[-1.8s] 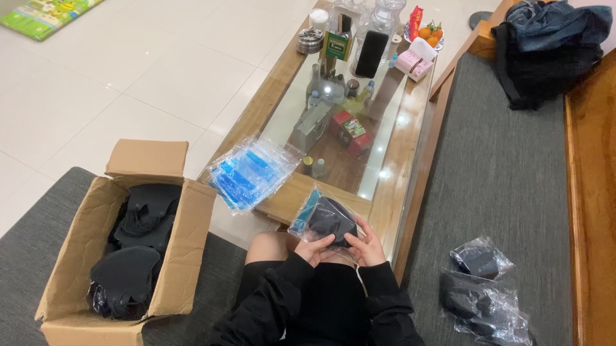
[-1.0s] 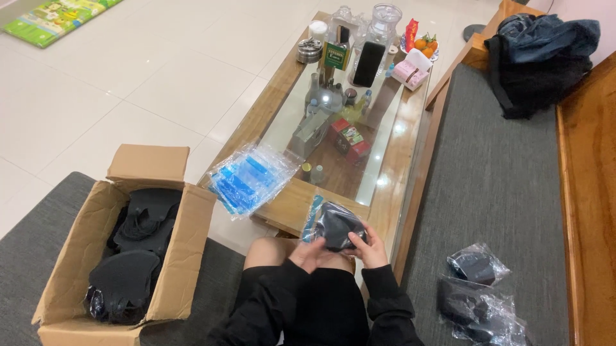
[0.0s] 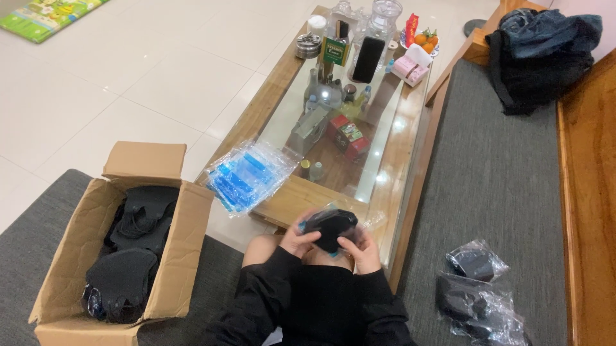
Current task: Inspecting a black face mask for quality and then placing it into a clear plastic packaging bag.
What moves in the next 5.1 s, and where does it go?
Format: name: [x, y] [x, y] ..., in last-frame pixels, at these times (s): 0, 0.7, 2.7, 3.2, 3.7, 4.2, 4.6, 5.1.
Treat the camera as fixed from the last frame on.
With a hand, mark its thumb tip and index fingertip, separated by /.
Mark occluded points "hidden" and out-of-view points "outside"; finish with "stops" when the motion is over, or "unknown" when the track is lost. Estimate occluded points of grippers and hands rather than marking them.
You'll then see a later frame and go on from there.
clear bag of black masks: [330, 229] [356, 225] [478, 334] hidden hidden hidden [477, 331] [477, 331]
stack of black face masks: [121, 277] [121, 277] [121, 277] [121, 277] [145, 256] [136, 261] [107, 260] [309, 269]
left hand: [325, 234]/[316, 207] [338, 234]/[330, 208] [276, 252]/[278, 247] [188, 268]/[187, 261] [134, 259]/[135, 228] [129, 269]/[121, 245] [99, 269]/[70, 255] [299, 271]/[304, 255]
right hand: [337, 240]/[347, 226] [346, 235]/[357, 227] [439, 341]/[464, 339] [318, 274]/[314, 268] [322, 270]/[318, 265] [320, 274]/[317, 267] [316, 278]/[312, 274] [305, 282]/[310, 245]

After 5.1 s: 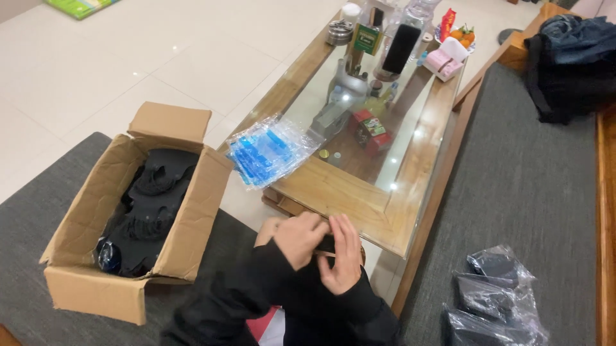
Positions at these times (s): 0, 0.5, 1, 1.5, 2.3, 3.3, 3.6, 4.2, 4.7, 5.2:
stack of black face masks: [325, 245] [354, 207] [354, 205] [352, 196] [323, 202] [319, 201] [313, 198] [329, 202] [323, 204] [323, 204]
black face mask: hidden hidden hidden hidden hidden [358, 190] [366, 202] stops
left hand: [317, 244]/[324, 228] [355, 212]/[359, 189] [353, 213]/[364, 189] [346, 231]/[335, 220] [337, 210]/[318, 205] [335, 207]/[314, 197] [327, 201]/[311, 195] [342, 212]/[323, 203] [333, 212]/[322, 206] [339, 210]/[323, 202]
right hand: [321, 256]/[331, 219] [357, 218]/[365, 206] [358, 218]/[364, 206] [359, 204]/[367, 198] [338, 217]/[354, 199] [367, 206]/[374, 205] [375, 212]/[378, 215] [361, 212]/[372, 207] [360, 212]/[372, 206] [362, 213]/[362, 205]

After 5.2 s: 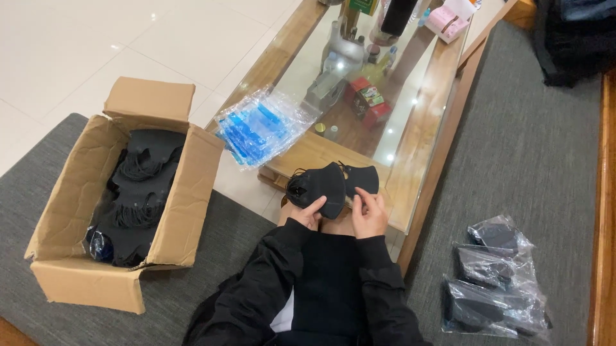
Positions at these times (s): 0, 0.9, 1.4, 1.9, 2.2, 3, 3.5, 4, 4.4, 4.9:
black face mask: hidden hidden hidden [328, 188] [357, 179] [361, 186] stops
left hand: [333, 195]/[317, 187] [331, 198]/[317, 189] [333, 198]/[315, 186] [334, 199]/[316, 185] [324, 197]/[311, 189] [329, 197]/[314, 184] [325, 195]/[313, 185] [330, 198]/[314, 188] [337, 207]/[322, 196] [331, 208]/[314, 192]
right hand: [357, 198]/[357, 189] [336, 202]/[343, 187] [335, 200]/[336, 191] [335, 200]/[338, 197] [365, 194]/[368, 195] [363, 199]/[373, 192] [361, 200]/[371, 191] [366, 196]/[369, 186] [340, 187]/[342, 173] [334, 192]/[342, 191]

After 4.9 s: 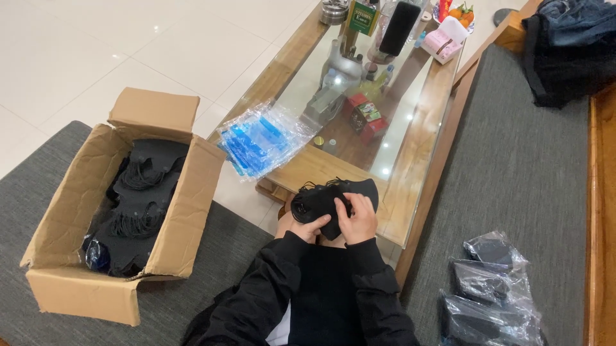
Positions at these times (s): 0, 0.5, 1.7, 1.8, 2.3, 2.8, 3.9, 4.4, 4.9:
stack of black face masks: [318, 208] [311, 199] [311, 196] [312, 196] [311, 196] [311, 196] [318, 203] [319, 207] [307, 196]
black face mask: hidden [331, 193] [356, 193] [356, 192] [356, 193] [356, 193] [364, 189] stops
right hand: [335, 199]/[342, 199] [341, 205]/[340, 200] [366, 205]/[374, 201] [365, 205]/[373, 201] [367, 205]/[374, 201] [367, 206]/[374, 201] [341, 188]/[348, 177] [336, 194]/[342, 189] [331, 212]/[334, 209]

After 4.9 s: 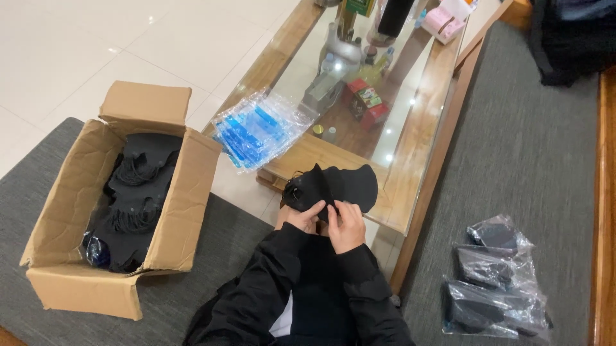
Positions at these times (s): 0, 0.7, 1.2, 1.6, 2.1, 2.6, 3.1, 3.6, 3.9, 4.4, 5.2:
stack of black face masks: [305, 191] [305, 189] [309, 191] [311, 192] [311, 192] [314, 196] [313, 201] [305, 193] [301, 188] [305, 189] [308, 190]
black face mask: [331, 185] [356, 185] [355, 184] [355, 184] [356, 184] [360, 181] [360, 181] [360, 181] hidden hidden hidden
black face mask: hidden hidden hidden hidden hidden hidden hidden [326, 189] [357, 180] stops
left hand: [332, 200]/[315, 189] [316, 199]/[301, 188] [320, 202]/[304, 189] [321, 200]/[305, 187] [321, 199]/[303, 186] [331, 203]/[314, 190] [327, 209]/[315, 199] [324, 202]/[310, 187] [313, 196]/[302, 188] [316, 200]/[305, 188] [318, 199]/[306, 187]
right hand: [328, 207]/[332, 204] [368, 200]/[374, 198] [358, 197]/[367, 188] [358, 197]/[367, 188] [358, 198]/[367, 189] [350, 188]/[349, 181] [329, 194]/[334, 193] [341, 199]/[341, 195] [370, 196]/[373, 197] [367, 198]/[381, 193] [358, 199]/[369, 189]

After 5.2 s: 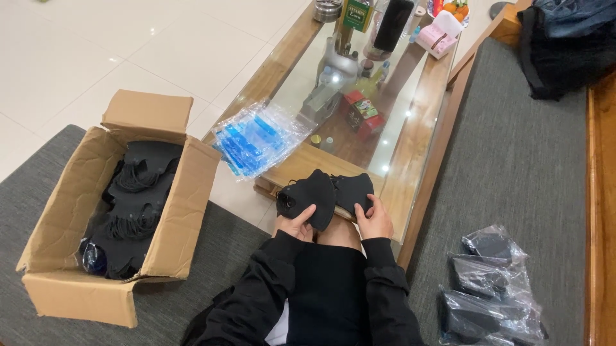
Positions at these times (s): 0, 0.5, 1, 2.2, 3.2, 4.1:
black face mask: hidden hidden hidden hidden [331, 195] [354, 193]
right hand: [356, 207]/[367, 198] [356, 207]/[368, 198] [356, 207]/[367, 198] [351, 199]/[352, 192] [330, 213]/[332, 209] [363, 205]/[376, 201]

